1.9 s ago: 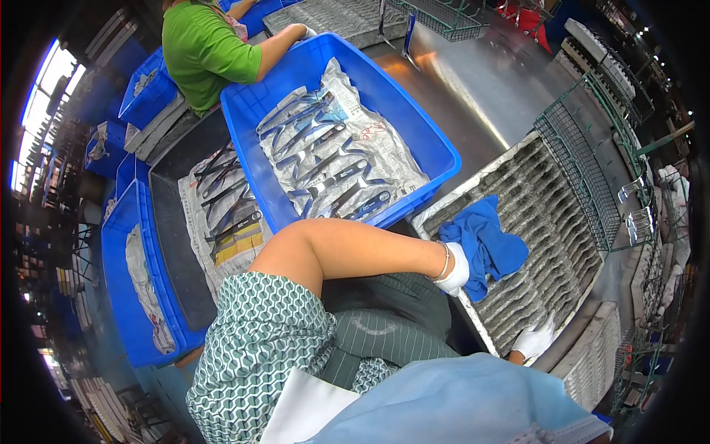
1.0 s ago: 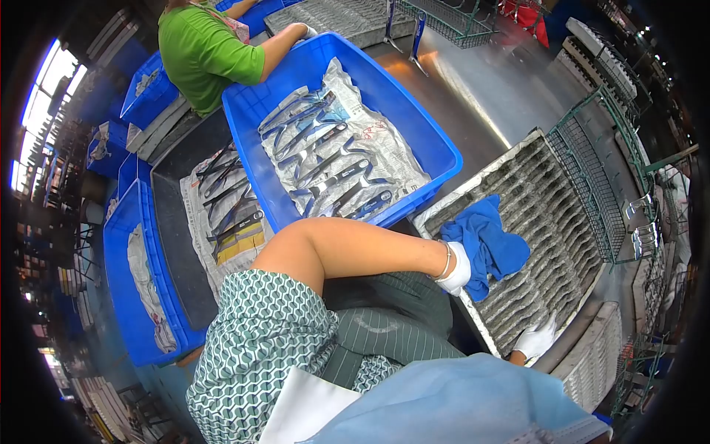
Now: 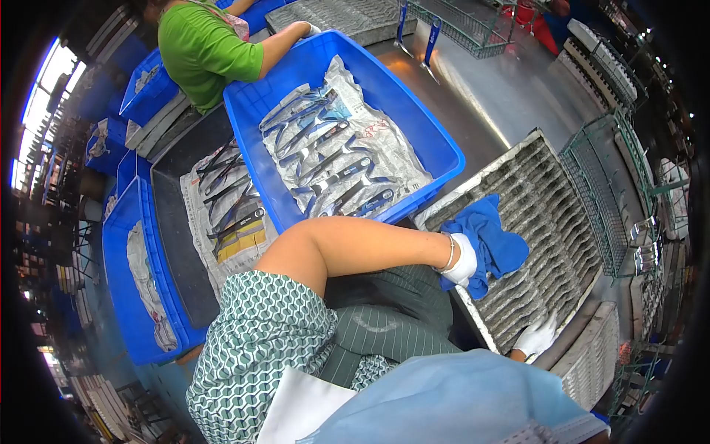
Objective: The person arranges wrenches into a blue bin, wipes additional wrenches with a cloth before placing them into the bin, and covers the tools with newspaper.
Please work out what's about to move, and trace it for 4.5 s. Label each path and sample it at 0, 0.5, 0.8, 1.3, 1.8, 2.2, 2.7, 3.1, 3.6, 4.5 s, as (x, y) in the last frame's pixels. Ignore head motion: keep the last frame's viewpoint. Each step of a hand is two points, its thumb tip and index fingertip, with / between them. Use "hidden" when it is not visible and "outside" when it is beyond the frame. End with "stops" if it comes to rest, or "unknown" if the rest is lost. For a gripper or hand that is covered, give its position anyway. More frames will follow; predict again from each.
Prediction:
blue cloth: (485, 243) (480, 235) (480, 229) (467, 222) (468, 217) (469, 220) (485, 233) (496, 256) (517, 268) (478, 248)
blue and silver wrench: (432, 43) (432, 43) (432, 43) (419, 58) (403, 29) (411, 30) (441, 16) (639, 250) (579, 307) (476, 253)
blue and silver wrench: (402, 24) (402, 24) (402, 24) (402, 24) (386, 30) (408, 22) (432, 9) (643, 241) (541, 270) (450, 229)
left hand: (464, 286)/(454, 276) (462, 281)/(458, 274) (457, 279)/(458, 276) (472, 275)/(473, 275) (467, 279)/(471, 280) (479, 267)/(484, 265) (478, 260)/(466, 251) (479, 256)/(472, 247) (486, 277)/(478, 278) (446, 260)/(439, 258)
right hand: (546, 317)/(559, 308) (500, 158)/(496, 146) (440, 76)/(458, 67) (422, 61)/(423, 63) (423, 51)/(412, 38) (413, 47)/(410, 42) (427, 43)/(417, 38) (563, 191)/(556, 172) (519, 273)/(502, 259) (493, 241)/(506, 230)

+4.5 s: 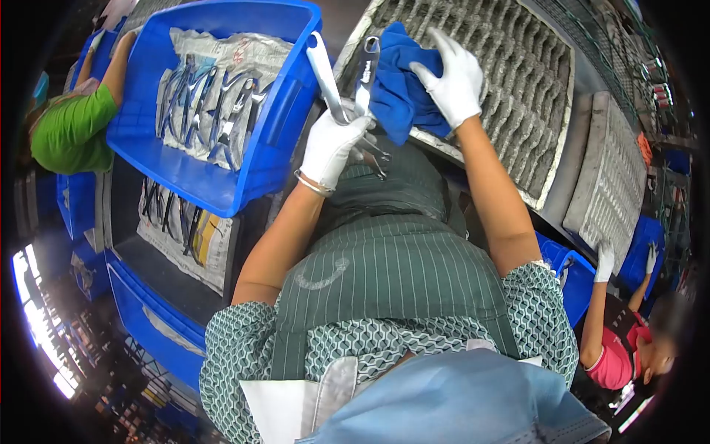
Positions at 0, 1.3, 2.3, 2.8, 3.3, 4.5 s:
blue cloth: (404, 83) (395, 96) (390, 84) (387, 83) (388, 87) (378, 105)
blue and silver wrench: (366, 83) (194, 117) (205, 48) (233, 48) (293, 69) (258, 61)
blue and silver wrench: (326, 80) (176, 131) (182, 64) (198, 54) stops
left hand: (367, 117)/(360, 120) (185, 89)/(204, 82) (191, 46)/(198, 50) (237, 40)/(254, 46) (303, 73)/(312, 73) (306, 225)/(298, 220)
right hand: (415, 67)/(424, 48) (425, 73)/(434, 45) (407, 85)/(403, 69) (405, 82)/(399, 67) (405, 82)/(399, 66) (400, 87)/(393, 74)

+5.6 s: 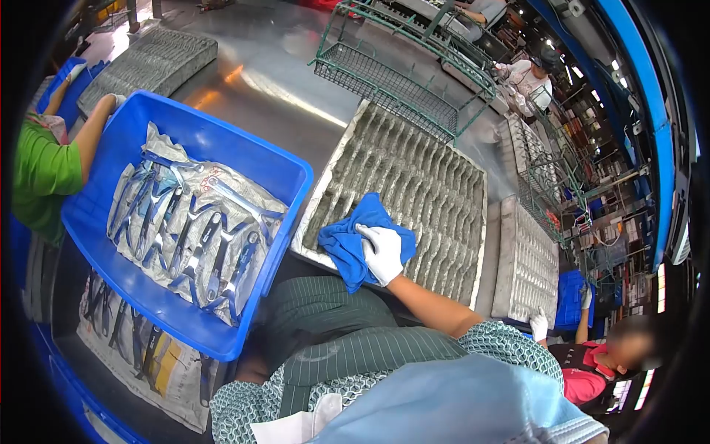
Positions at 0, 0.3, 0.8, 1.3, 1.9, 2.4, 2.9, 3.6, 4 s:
blue cloth: (361, 238) (379, 240) (456, 259) stops
crumpled newspaper sheet: hidden hidden hidden (332, 369) (375, 302) (365, 270) (387, 245) (360, 225) (369, 238)
left hand: (253, 304)/(245, 304) (258, 331)/(252, 331) (253, 407)/(245, 405) (357, 327)/(371, 301) (338, 278)/(335, 258) (339, 256)/(345, 245) (313, 232)/(318, 215) (325, 250)/(325, 239) (300, 257)/(307, 244)
right hand: (366, 240)/(361, 230) (369, 240)/(365, 229) (368, 264)/(370, 241) (355, 365)/(312, 327) (411, 269)/(387, 264) (388, 272)/(400, 221) (442, 225)/(437, 211) (471, 224)/(447, 205) (451, 223)/(438, 215)

